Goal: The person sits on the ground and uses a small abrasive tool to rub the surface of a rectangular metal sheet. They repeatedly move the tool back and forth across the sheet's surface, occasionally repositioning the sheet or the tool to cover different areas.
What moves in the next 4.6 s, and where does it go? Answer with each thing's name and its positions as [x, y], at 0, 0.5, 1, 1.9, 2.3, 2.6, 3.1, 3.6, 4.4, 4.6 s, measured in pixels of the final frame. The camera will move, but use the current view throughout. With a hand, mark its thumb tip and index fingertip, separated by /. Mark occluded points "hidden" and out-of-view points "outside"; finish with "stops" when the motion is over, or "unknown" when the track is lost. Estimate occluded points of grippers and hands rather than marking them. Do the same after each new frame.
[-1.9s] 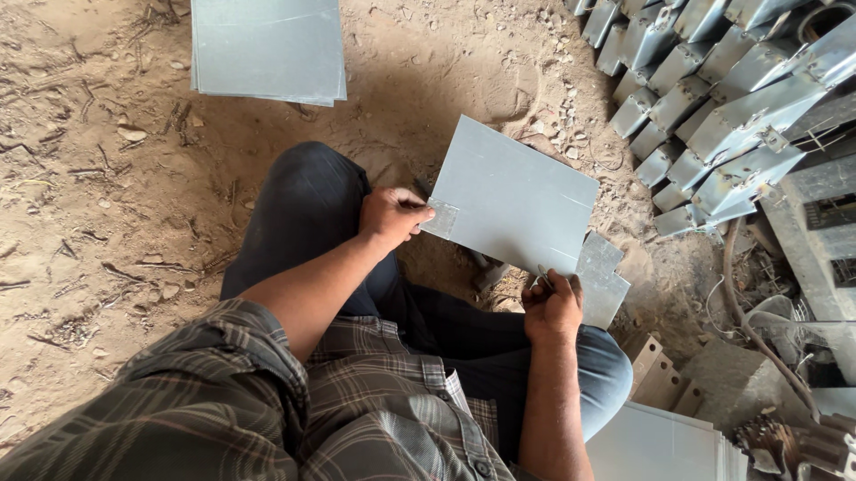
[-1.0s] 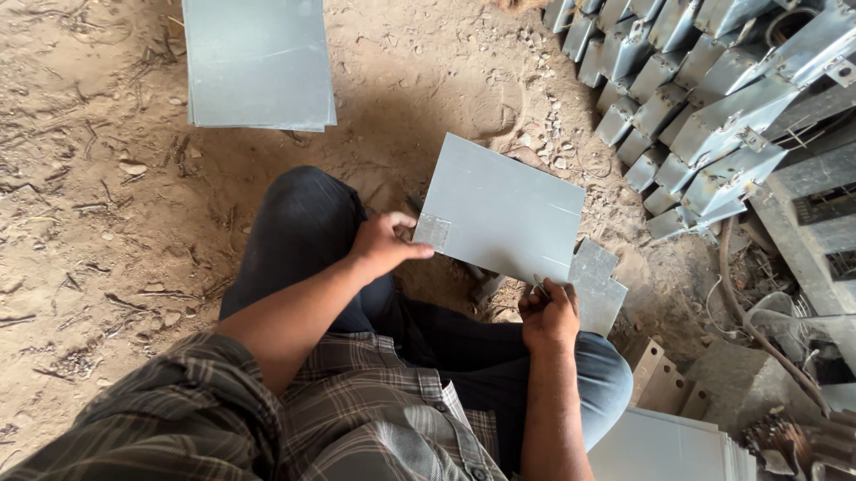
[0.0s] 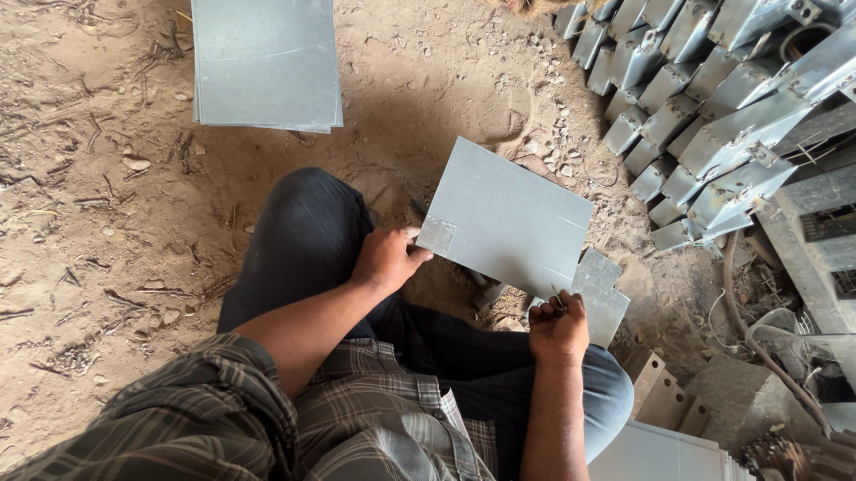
small round yellow tool: [556, 302] [556, 301] [560, 303] [557, 299] [520, 289] [476, 320] [494, 299] stops
left hand: [432, 253]/[422, 236] [429, 251]/[423, 234] [430, 253]/[422, 229] [430, 254]/[429, 218] [431, 256]/[427, 228] [430, 254]/[426, 231] [430, 252]/[423, 233] [431, 254]/[425, 241] stops
right hand: [566, 293]/[568, 299] [565, 293]/[573, 289] [566, 295]/[585, 288] [566, 291]/[583, 281] [526, 284]/[528, 271] [479, 308]/[476, 300] [487, 303]/[491, 280] [488, 302]/[499, 280] stops

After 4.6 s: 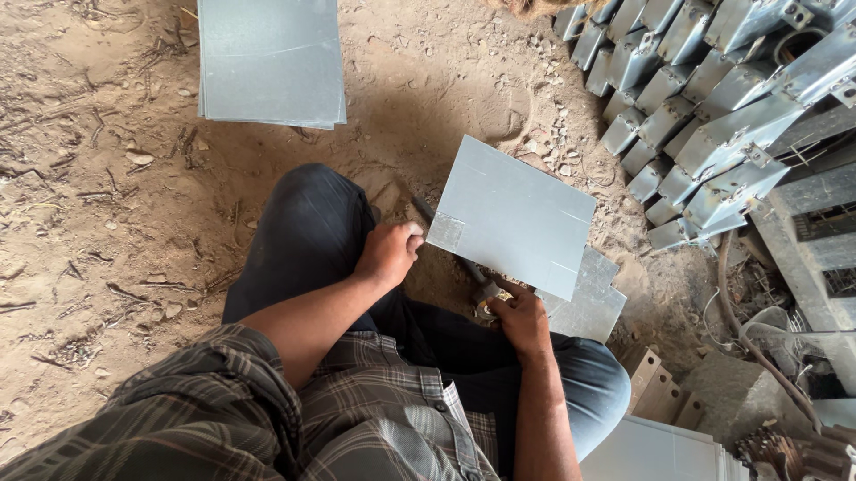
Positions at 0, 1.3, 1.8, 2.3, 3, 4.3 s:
small square metal template: [447, 232] [430, 241] stops
small round yellow tool: [496, 295] [474, 305] [466, 239] [451, 242] [455, 230] [460, 232]
left hand: [417, 240]/[419, 239] [435, 230]/[444, 237] stops
right hand: [491, 300]/[498, 279] [474, 300]/[479, 282] [462, 248]/[476, 223] [445, 252]/[457, 230] [452, 237]/[464, 219] [457, 238]/[470, 221]

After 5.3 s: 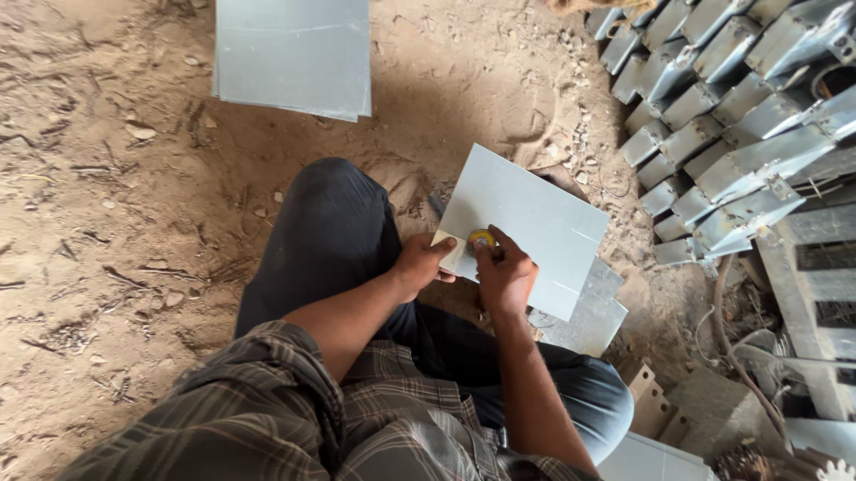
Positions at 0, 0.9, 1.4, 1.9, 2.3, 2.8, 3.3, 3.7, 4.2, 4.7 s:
small round yellow tool: [481, 243] [468, 230] [435, 218] [444, 224] [458, 229] [450, 225] [439, 221] [435, 218] [448, 228] [462, 229]
right hand: [478, 247]/[489, 231] [470, 236]/[471, 217] [439, 222]/[436, 208] [449, 227]/[443, 215] [456, 226]/[449, 217] [451, 226]/[445, 216] [442, 220]/[436, 212] [438, 220]/[432, 211] [454, 225]/[444, 216] [462, 232]/[462, 218]

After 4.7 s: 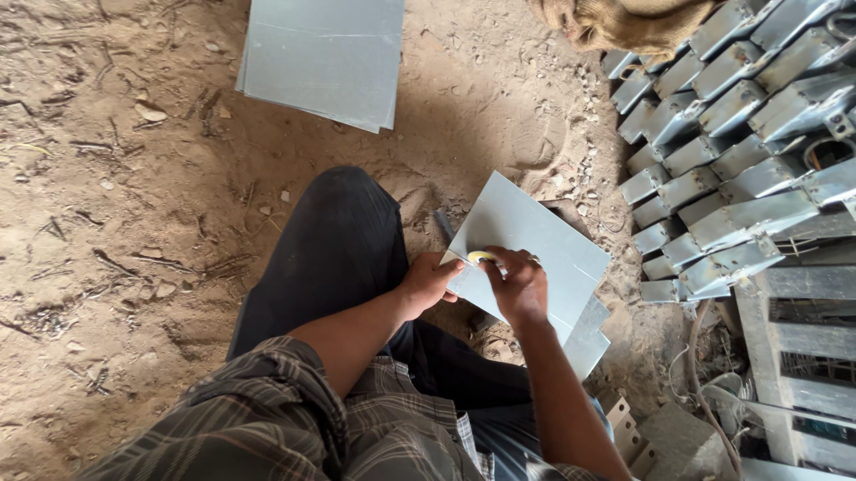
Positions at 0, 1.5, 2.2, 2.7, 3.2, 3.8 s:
small round yellow tool: [480, 258] [453, 246] [487, 279] [497, 276] [491, 294] [495, 280]
right hand: [480, 261]/[481, 247] [462, 253]/[460, 241] [484, 280]/[499, 274] [497, 275]/[507, 267] [491, 300]/[499, 287] [490, 289]/[499, 270]

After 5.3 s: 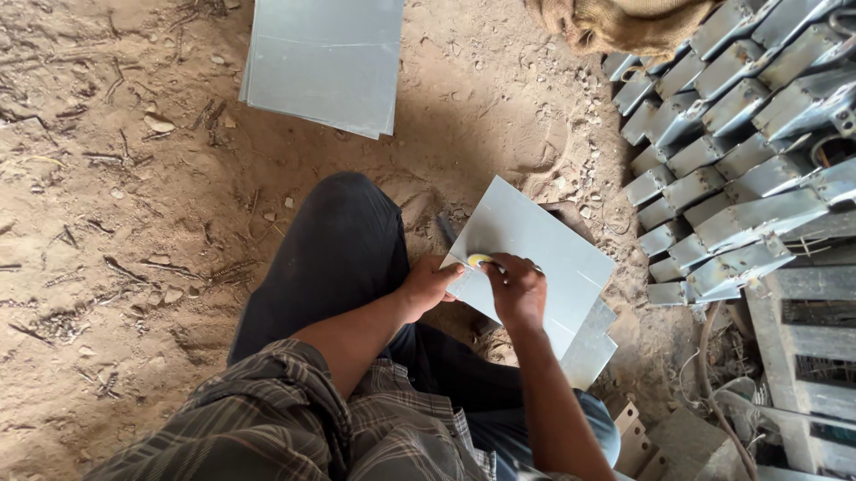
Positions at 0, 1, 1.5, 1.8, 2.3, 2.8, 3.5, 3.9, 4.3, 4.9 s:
rectangular metal sheet: [527, 266] [525, 258] [524, 274] [523, 272] [546, 268] [544, 268] [544, 268] [546, 272] [571, 279] [578, 273]
small square metal template: [455, 270] [451, 269] [449, 276] [449, 279] [447, 284] [444, 280] [447, 281] [447, 281] [446, 281] [452, 304]
small round yellow tool: [479, 261] [519, 294] [473, 339] [484, 336] [567, 325] [571, 336] hidden hidden hidden hidden
left hand: [460, 267]/[466, 273] [457, 262]/[462, 269] [457, 270]/[459, 275] [470, 286]/[464, 274] [464, 279]/[462, 283] [457, 269]/[459, 276] [454, 254]/[459, 274] [453, 254]/[456, 273] [451, 256]/[454, 269] [462, 302]/[455, 305]
right hand: [481, 263]/[484, 254] [515, 303]/[519, 307] [472, 347]/[475, 343] [485, 339]/[475, 335] [568, 331]/[561, 322] [570, 336]/[570, 332] [547, 331]/[539, 330] [533, 315]/[523, 323] [567, 328]/[551, 323] [573, 332]/[559, 319]

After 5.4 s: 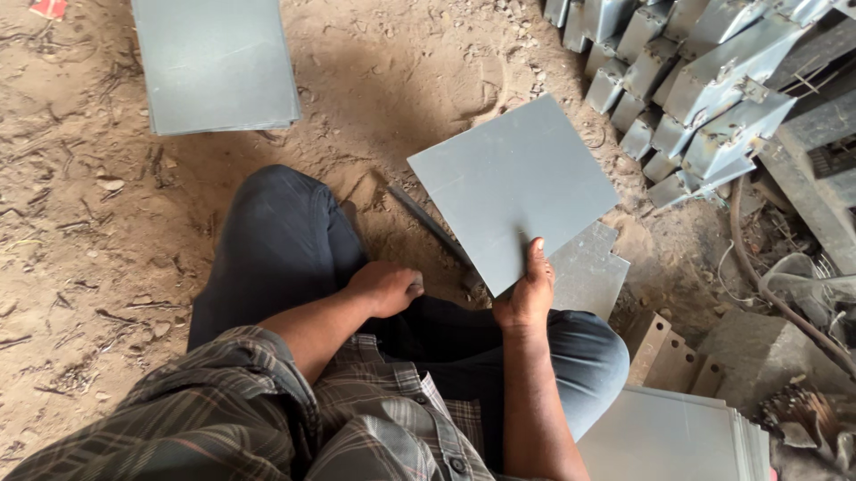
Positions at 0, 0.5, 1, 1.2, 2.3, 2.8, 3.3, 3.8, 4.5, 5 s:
rectangular metal sheet: [514, 191] [691, 233] [695, 289] [712, 337] outside [635, 455] hidden hidden hidden hidden
small square metal template: [415, 286] [416, 285] [421, 287] [422, 292] [430, 291] [414, 273] [286, 157] [153, 157] [168, 148] hidden
left hand: [420, 291]/[414, 292] [421, 295]/[416, 293] [425, 297]/[421, 295] [424, 296]/[418, 294] [434, 297]/[431, 293] [420, 282]/[416, 278] [303, 168]/[295, 140] [167, 158]/[128, 135] [186, 152]/[145, 120] [187, 156]/[137, 114]
right hand: [543, 242]/[518, 235] [667, 264]/[641, 268] [707, 320]/[699, 340] [714, 382]/[708, 405] [644, 458]/[648, 422] [660, 379]/[683, 351] [427, 293]/[424, 277] [395, 260]/[399, 253] [350, 186]/[351, 178] [265, 135]/[289, 95]

